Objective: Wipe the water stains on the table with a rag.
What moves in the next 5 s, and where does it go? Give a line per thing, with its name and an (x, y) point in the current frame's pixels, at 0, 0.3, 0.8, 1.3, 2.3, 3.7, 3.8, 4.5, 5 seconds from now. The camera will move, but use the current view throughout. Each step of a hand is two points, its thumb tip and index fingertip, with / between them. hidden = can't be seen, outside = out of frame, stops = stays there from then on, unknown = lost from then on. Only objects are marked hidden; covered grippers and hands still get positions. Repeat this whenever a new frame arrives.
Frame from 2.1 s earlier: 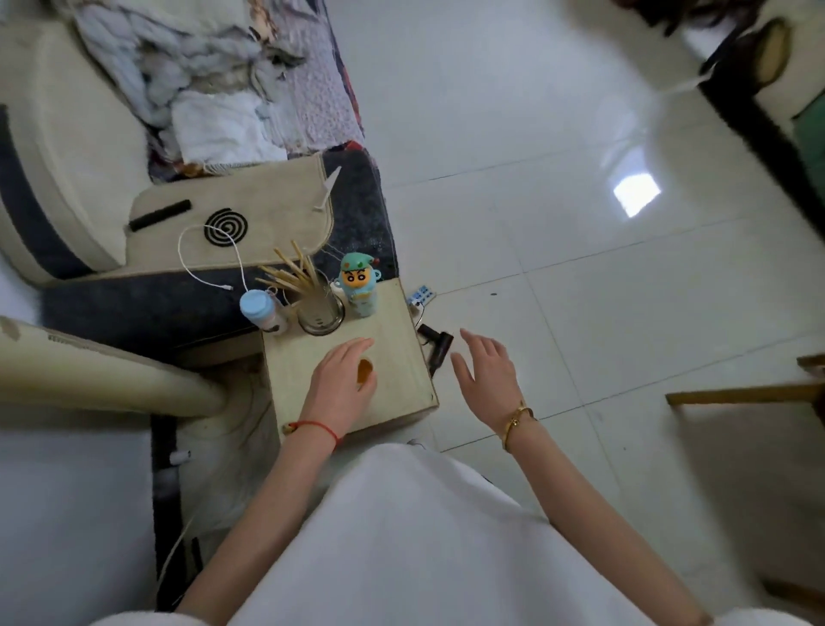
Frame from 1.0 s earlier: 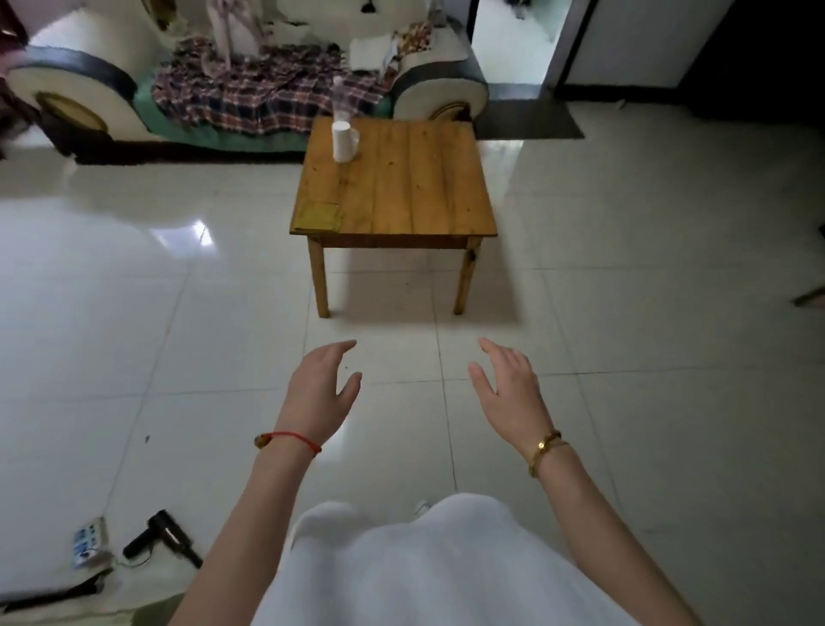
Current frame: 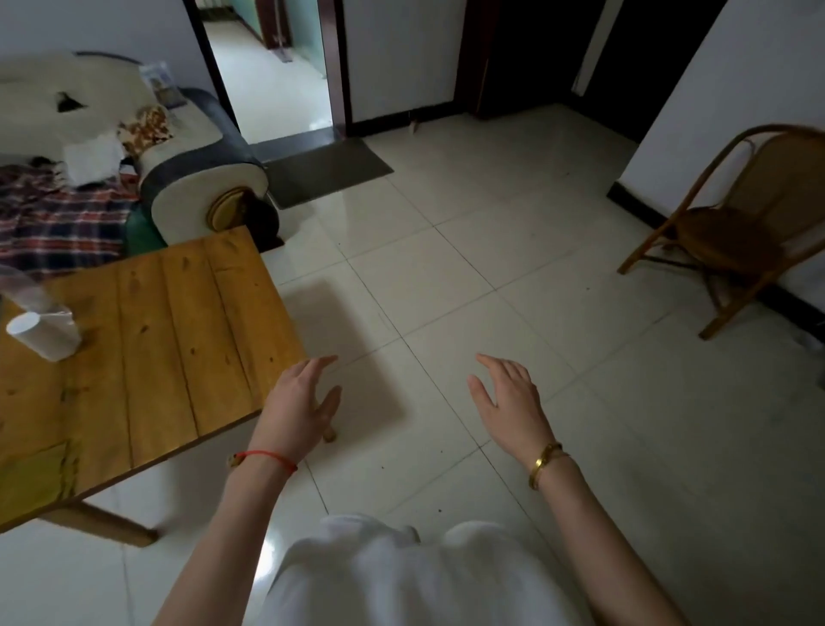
yellow-green rag: (31, 481) (31, 481) (31, 481) (31, 481) (31, 481) (31, 483) (31, 483) (63, 420) (140, 295)
left hand: (339, 390)/(334, 357) (326, 326)/(318, 302) (310, 232)/(294, 221) (268, 234)/(248, 232) (193, 255)/(169, 267) (50, 493)/(47, 508) (51, 494)/(48, 508) (95, 431)/(77, 450) (180, 339)/(160, 356)
right hand: (473, 377)/(478, 356) (441, 310)/(443, 298) (382, 191)/(377, 188) (300, 184)/(291, 186) (184, 208)/(173, 218) (43, 447)/(45, 446) (45, 455)/(48, 450) (52, 403)/(53, 414) (133, 286)/(132, 294)

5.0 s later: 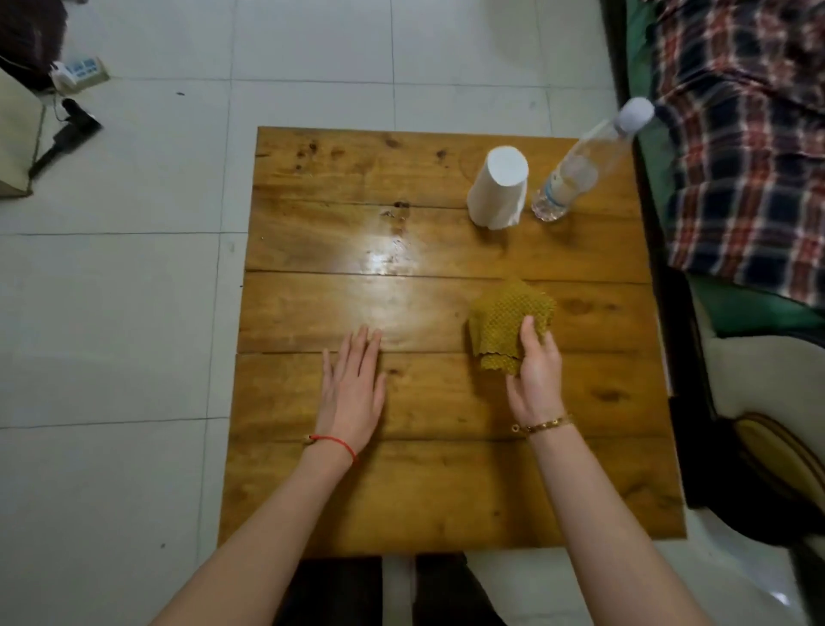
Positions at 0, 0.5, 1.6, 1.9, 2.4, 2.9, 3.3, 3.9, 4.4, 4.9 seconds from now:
yellow-green rag: (508, 324) (635, 426) (540, 470) (537, 463) (537, 452) (536, 416) (509, 410) (521, 382) (519, 382) (511, 425)
left hand: (381, 371)/(373, 331) (443, 461)/(431, 419) (424, 416)/(410, 381) (418, 417)/(410, 381) stops
right hand: (522, 320)/(519, 311) (635, 435)/(642, 416) (496, 488)/(497, 448) (507, 468)/(538, 432) (505, 456)/(534, 420) (507, 408)/(540, 380) (480, 415)/(500, 378) (497, 379)/(519, 349) (495, 382)/(511, 348) (485, 429)/(498, 393)

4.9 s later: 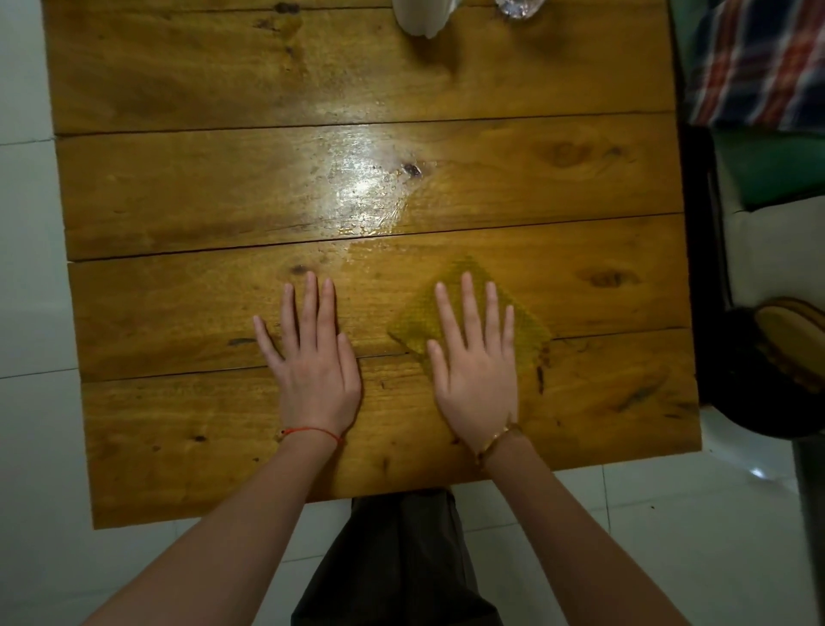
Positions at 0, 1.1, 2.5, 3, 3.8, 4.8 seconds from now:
yellow-green rag: (469, 329) (377, 228) (507, 254) (476, 373) (495, 238) (389, 229)
left hand: (341, 333)/(322, 282) (281, 283)/(266, 232) (279, 287)/(268, 232) (287, 297)/(269, 243) (287, 268)/(267, 215) (287, 271)/(269, 217)
right hand: (436, 338)/(451, 288) (342, 246)/(355, 193) (473, 250)/(504, 209) (442, 377)/(463, 328) (460, 230)/(492, 186) (353, 250)/(366, 195)

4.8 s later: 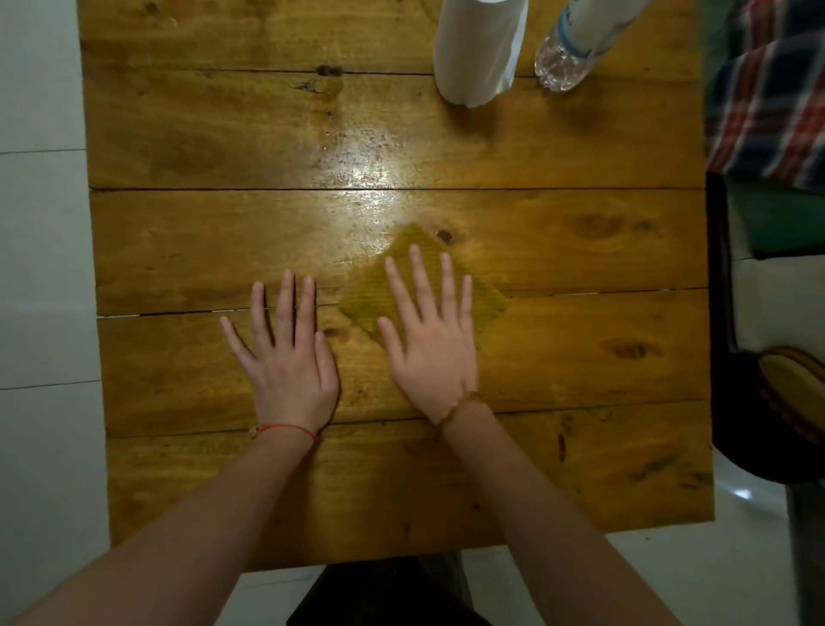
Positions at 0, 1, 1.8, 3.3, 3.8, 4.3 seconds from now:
yellow-green rag: (421, 297) (557, 424) (428, 466) (234, 192) outside outside
left hand: (318, 333)/(302, 280) (369, 416)/(362, 365) (378, 481)/(361, 459) (171, 219)/(179, 189) (81, 31)/outside (87, 42)/outside
right hand: (384, 316)/(400, 262) (521, 420)/(553, 378) (442, 495)/(445, 449) (281, 218)/(280, 194) (187, 9)/outside (210, 22)/outside

